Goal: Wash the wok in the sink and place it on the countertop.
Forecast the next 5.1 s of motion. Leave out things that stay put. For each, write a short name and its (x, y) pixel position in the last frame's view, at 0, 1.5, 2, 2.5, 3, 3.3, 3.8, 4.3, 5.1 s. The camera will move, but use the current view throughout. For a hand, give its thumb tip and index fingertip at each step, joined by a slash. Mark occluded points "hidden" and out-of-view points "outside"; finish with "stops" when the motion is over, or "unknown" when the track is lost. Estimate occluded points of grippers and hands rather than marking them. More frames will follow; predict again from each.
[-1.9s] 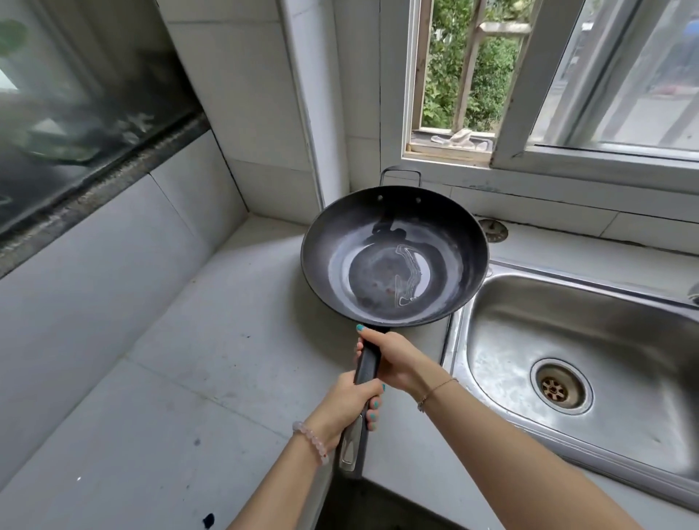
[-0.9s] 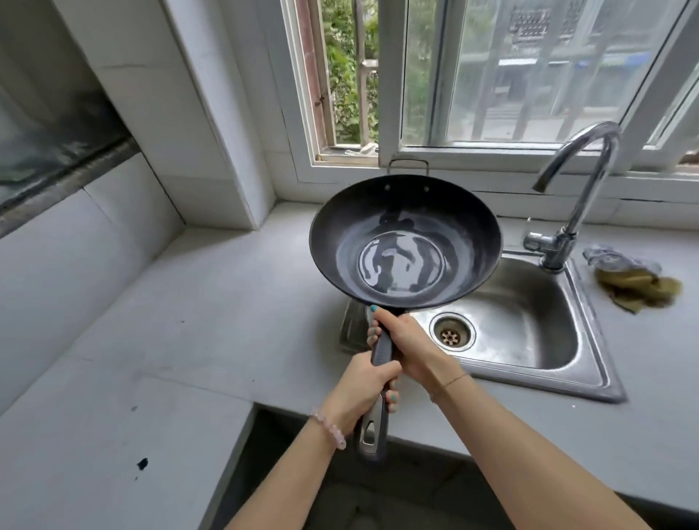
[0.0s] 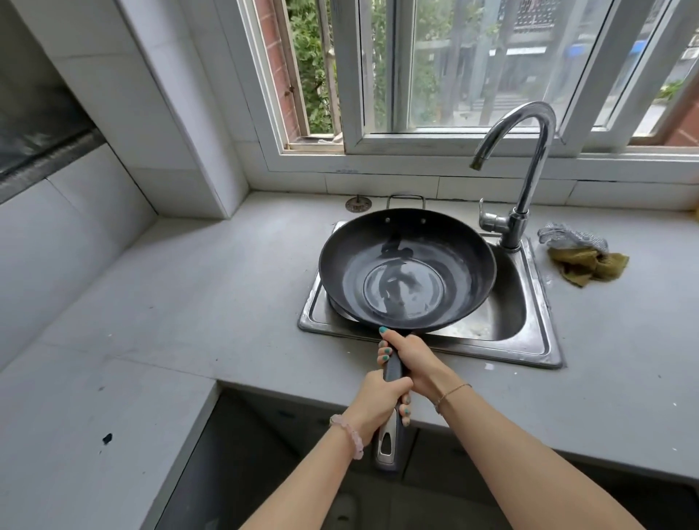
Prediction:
black wok with long handle: (406, 270) (410, 267) (420, 263) (420, 263) (418, 267) (417, 267) (417, 267) (414, 267) (409, 267)
left hand: (407, 388)/(408, 388) (400, 357)/(402, 360) (405, 264)/(405, 257) (356, 286)/(355, 284) (413, 334)/(420, 352) (419, 337)/(419, 343) (419, 337)/(419, 343) (418, 337)/(418, 342) (418, 376)/(413, 385)
right hand: (377, 331)/(386, 338) (456, 290)/(451, 294) (499, 235)/(498, 226) (482, 219)/(481, 206) (477, 219)/(479, 205) (477, 224)/(482, 204) (474, 235)/(471, 209) (460, 250)/(451, 235) (393, 339)/(387, 345)

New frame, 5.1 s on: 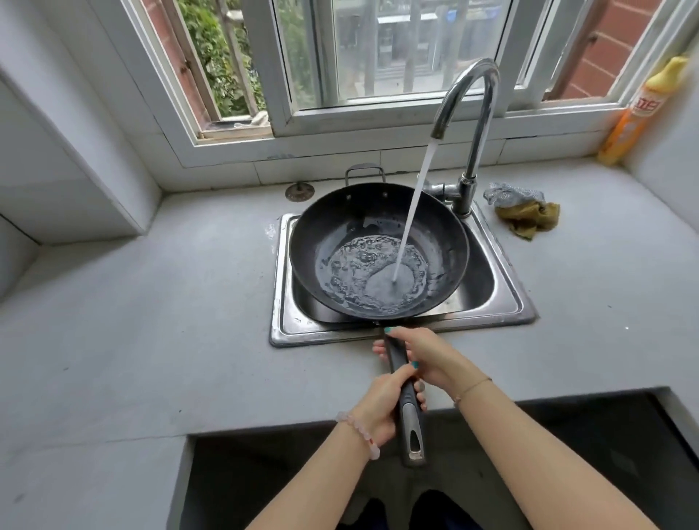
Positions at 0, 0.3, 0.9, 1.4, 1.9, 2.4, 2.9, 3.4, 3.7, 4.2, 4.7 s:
black wok with long handle: (379, 252) (381, 251) (386, 250) (387, 259) (367, 234) (366, 227) (351, 209) (346, 232) (347, 230) (336, 227) (341, 228)
left hand: (420, 367)/(419, 378) (416, 359)/(415, 379) (424, 369)/(412, 392) (411, 361)/(403, 384) (400, 376)/(398, 400) (400, 350)/(397, 369) (404, 345)/(393, 361) (395, 359)/(389, 373) (387, 369)/(381, 377) (382, 377)/(381, 376) (377, 370)/(382, 377)
right hand: (383, 333)/(378, 341) (371, 331)/(378, 337) (367, 343)/(387, 339) (357, 335)/(386, 331) (350, 340)/(372, 337) (345, 314)/(378, 312) (340, 308)/(359, 302) (332, 319)/(361, 315) (329, 322)/(356, 320) (330, 324)/(355, 317) unknown

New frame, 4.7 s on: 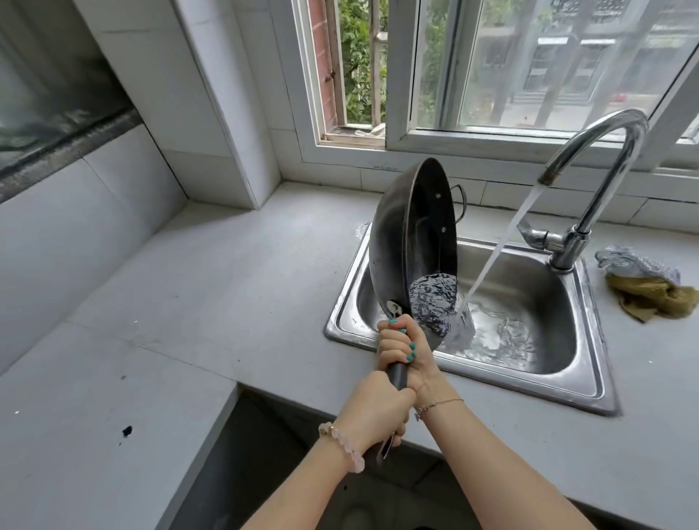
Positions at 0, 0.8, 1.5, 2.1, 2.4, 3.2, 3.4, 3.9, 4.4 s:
black wok with long handle: (415, 249) (444, 249) (480, 258) (492, 266) (492, 265) (442, 262) (435, 260) (448, 258) (483, 256)
left hand: (406, 393)/(408, 401) (470, 409)/(441, 407) (456, 413)/(451, 416) (470, 427)/(468, 433) (470, 419)/(471, 426) (420, 394)/(416, 394) (427, 393)/(426, 395) (442, 395)/(435, 401) (448, 408)/(447, 410)

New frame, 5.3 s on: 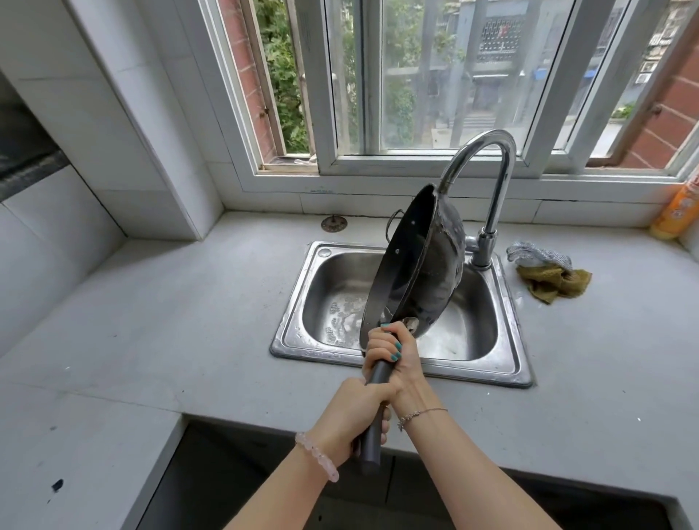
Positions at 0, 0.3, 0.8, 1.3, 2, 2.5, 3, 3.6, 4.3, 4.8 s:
black wok with long handle: (415, 262) (417, 265) (414, 260) (389, 275) (374, 298) (381, 293) (384, 288) (381, 287) (397, 286) (400, 286)
chrome faucet lever: (470, 244) (470, 244) (470, 244) (470, 244) (470, 244) (470, 244) (470, 244) (470, 244) (443, 230) (448, 230)
left hand: (394, 398)/(393, 400) (396, 398)/(397, 400) (376, 392)/(375, 391) (363, 395)/(363, 395) (383, 409)/(376, 414) (393, 424)/(389, 422) (392, 417)/(389, 416) (398, 368)/(392, 367) (395, 359)/(392, 359) (396, 360)/(392, 360)

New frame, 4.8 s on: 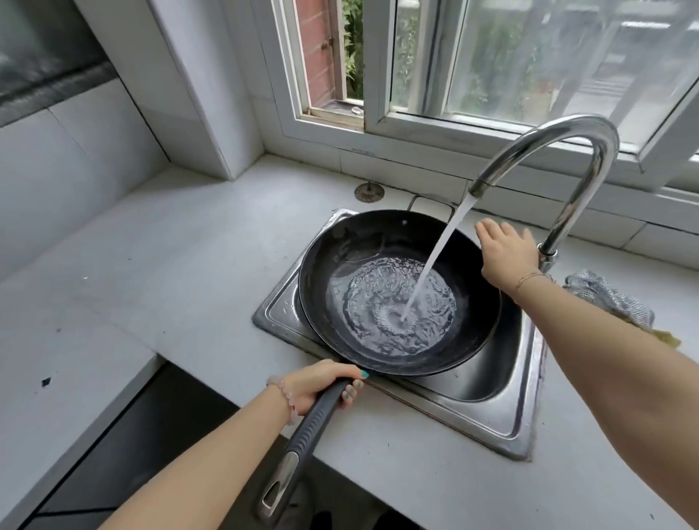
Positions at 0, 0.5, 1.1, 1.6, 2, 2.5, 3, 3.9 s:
black wok with long handle: (400, 293) (399, 294) (396, 295) (378, 295) (366, 295) (366, 295) (352, 280) (308, 239)
chrome faucet lever: (490, 236) (499, 246) (493, 254) stops
left hand: (367, 375)/(360, 376) (366, 375)/(359, 376) (366, 373)/(358, 381) (361, 389)/(351, 395) (349, 409)/(340, 423) (339, 408)/(318, 436) (318, 413)/(300, 445) (291, 367)/(270, 398)
right hand: (488, 261)/(481, 223) (504, 275)/(500, 252) (457, 293)/(460, 260) (402, 354)/(398, 332) (348, 374)/(341, 383) (323, 353)/(327, 372) (308, 362)/(317, 374) (278, 318)/(289, 333)

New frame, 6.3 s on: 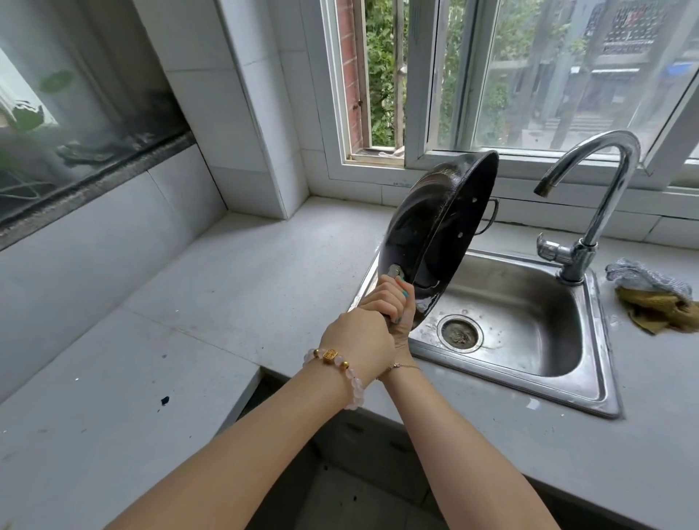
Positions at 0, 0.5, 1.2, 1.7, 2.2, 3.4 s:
black wok with long handle: (437, 235) (417, 249) (432, 259) (440, 268) (421, 288) outside
left hand: (384, 319)/(376, 331) (391, 347)/(388, 364) (436, 389)/(432, 391) (441, 399)/(440, 404) (427, 426)/(429, 431) outside

